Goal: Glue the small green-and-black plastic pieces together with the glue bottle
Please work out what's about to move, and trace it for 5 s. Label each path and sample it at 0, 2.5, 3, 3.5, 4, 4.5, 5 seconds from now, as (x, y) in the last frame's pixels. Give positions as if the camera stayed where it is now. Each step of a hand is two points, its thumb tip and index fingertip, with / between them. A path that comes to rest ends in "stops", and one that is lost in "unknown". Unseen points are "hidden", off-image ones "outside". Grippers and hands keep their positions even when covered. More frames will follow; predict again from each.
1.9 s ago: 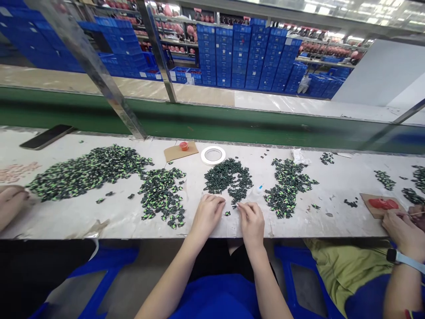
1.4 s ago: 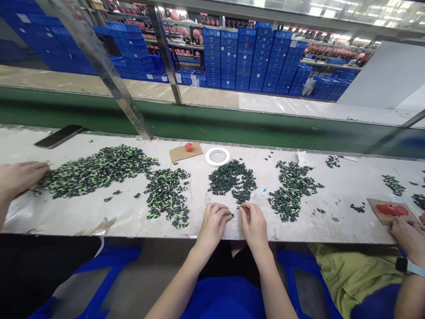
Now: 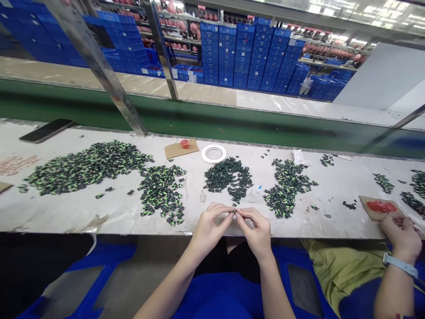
glue bottle with blue tip: (256, 193) (256, 193) (253, 207) (266, 215) (251, 204) (247, 204) (246, 205)
right hand: (238, 215)/(234, 213) (242, 217)/(258, 199) (239, 214)/(254, 202) (272, 214)/(266, 215) (252, 200)/(252, 206) (248, 200)/(248, 208) (247, 200)/(248, 209)

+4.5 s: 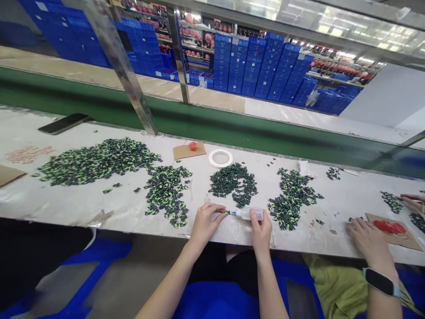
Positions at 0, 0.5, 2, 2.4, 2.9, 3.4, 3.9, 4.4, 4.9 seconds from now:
glue bottle with blue tip: (251, 214) (250, 214) (250, 215) (266, 208) stops
left hand: (225, 213)/(227, 211) (224, 213)/(226, 210) (224, 214)/(226, 211) (220, 206)/(223, 203) (225, 212)/(226, 210) (225, 215)/(228, 214) (229, 214)/(233, 210) (233, 216)/(236, 214) (234, 218)/(238, 216)
right hand: (252, 209)/(252, 217) (251, 209)/(251, 219) (255, 210)/(254, 218) (259, 208)/(272, 210) (248, 214)/(240, 209) (239, 210)/(235, 214) (242, 212)/(240, 210) (238, 213)/(236, 212) (238, 218)/(236, 219)

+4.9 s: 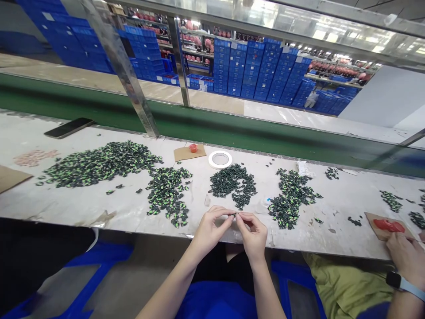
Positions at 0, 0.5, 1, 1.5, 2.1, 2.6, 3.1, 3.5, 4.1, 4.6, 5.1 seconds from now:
glue bottle with blue tip: (263, 206) (263, 206) (263, 206) (263, 206) (263, 206) (267, 209) (267, 217) (248, 216) stops
green-and-black plastic piece: (234, 215) (236, 218) (237, 220) (241, 227) hidden hidden hidden hidden hidden hidden hidden
small dark plastic piece: (236, 214) (238, 218) (238, 220) (242, 227) hidden hidden hidden hidden hidden hidden hidden
left hand: (233, 217)/(237, 215) (235, 220)/(242, 218) (235, 221)/(239, 220) (239, 229)/(243, 230) (189, 210)/(191, 210) (207, 211)/(214, 213) (228, 217)/(230, 218) (222, 220)/(225, 218) (222, 219)/(222, 213) stops
right hand: (237, 217)/(236, 218) (237, 223)/(237, 220) (238, 223)/(244, 218) (243, 231)/(247, 232) (268, 210)/(278, 203) (257, 210)/(267, 209) (271, 214)/(268, 218) (250, 211)/(250, 222) stops

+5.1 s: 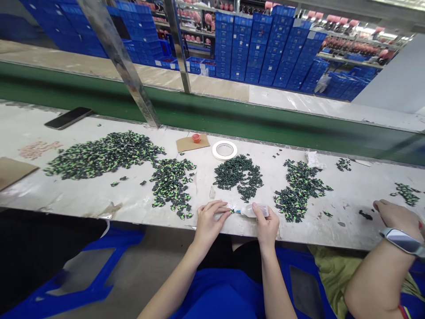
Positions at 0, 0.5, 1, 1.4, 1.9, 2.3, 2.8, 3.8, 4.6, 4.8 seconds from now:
glue bottle with blue tip: (254, 211) (255, 211) (270, 198) stops
green-and-black plastic piece: (232, 211) (232, 210) (232, 211) (233, 210) (232, 207) (234, 204) (236, 210) (244, 221) hidden hidden
small dark plastic piece: hidden hidden hidden hidden (247, 195) (240, 205) (238, 209) (246, 221) hidden hidden
left hand: (229, 212)/(229, 207) (229, 211)/(229, 206) (229, 212)/(231, 209) (229, 212)/(232, 211) (230, 208)/(233, 207) (230, 206)/(234, 203) (234, 210)/(239, 209) (241, 224)/(247, 223) (191, 195)/(194, 194) (192, 194)/(198, 197)
right hand: (254, 204)/(255, 214) (256, 205)/(258, 215) (261, 198)/(278, 197) (255, 203)/(252, 201) (247, 199)/(243, 193) (242, 206)/(240, 203) (240, 212)/(236, 209) (243, 225)/(245, 213) (279, 204)/(287, 198) (265, 199)/(271, 197)

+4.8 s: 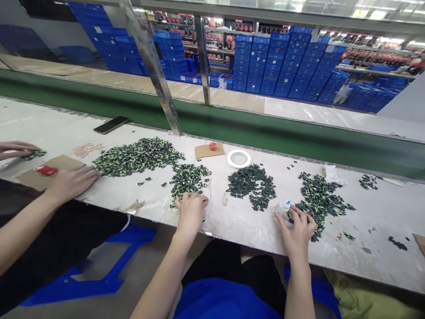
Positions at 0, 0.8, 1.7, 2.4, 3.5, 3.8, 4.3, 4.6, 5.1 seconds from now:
glue bottle with blue tip: (282, 209) (282, 222) (268, 222) (269, 222) (279, 212) stops
left hand: (205, 200)/(210, 204) (245, 222)/(247, 221) (243, 223)/(245, 218) (243, 224)/(245, 218) (243, 225)/(246, 221) (242, 223)/(245, 224) (240, 224)/(242, 222) (242, 223)/(243, 221) (248, 223)/(251, 222)
right hand: (277, 213)/(283, 210) (287, 219)/(280, 222) (271, 216)/(270, 225) (272, 216)/(271, 226) (271, 213)/(288, 212) (262, 217)/(259, 212) (260, 221)/(253, 212) (258, 224)/(250, 218) (256, 224)/(252, 221)

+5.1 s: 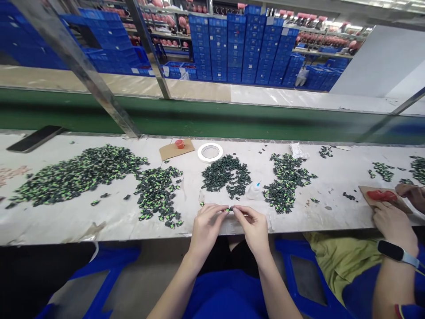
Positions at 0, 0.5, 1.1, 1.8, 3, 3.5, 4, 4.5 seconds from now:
glue bottle with blue tip: (254, 191) (254, 191) (254, 191) (254, 191) (255, 208) (248, 205) stops
green-and-black plastic piece: (230, 209) (231, 212) (235, 219) hidden hidden hidden hidden hidden
small dark plastic piece: (233, 208) (233, 211) (237, 218) hidden hidden hidden hidden hidden
left hand: (226, 211)/(229, 209) (231, 214)/(232, 211) (233, 220)/(237, 217) (197, 204)/(203, 201) (225, 212)/(225, 209) stops
right hand: (233, 210)/(230, 208) (234, 214)/(232, 214) (237, 222)/(240, 215) (273, 198)/(279, 192) (257, 201)/(257, 208) (249, 200)/(249, 208) stops

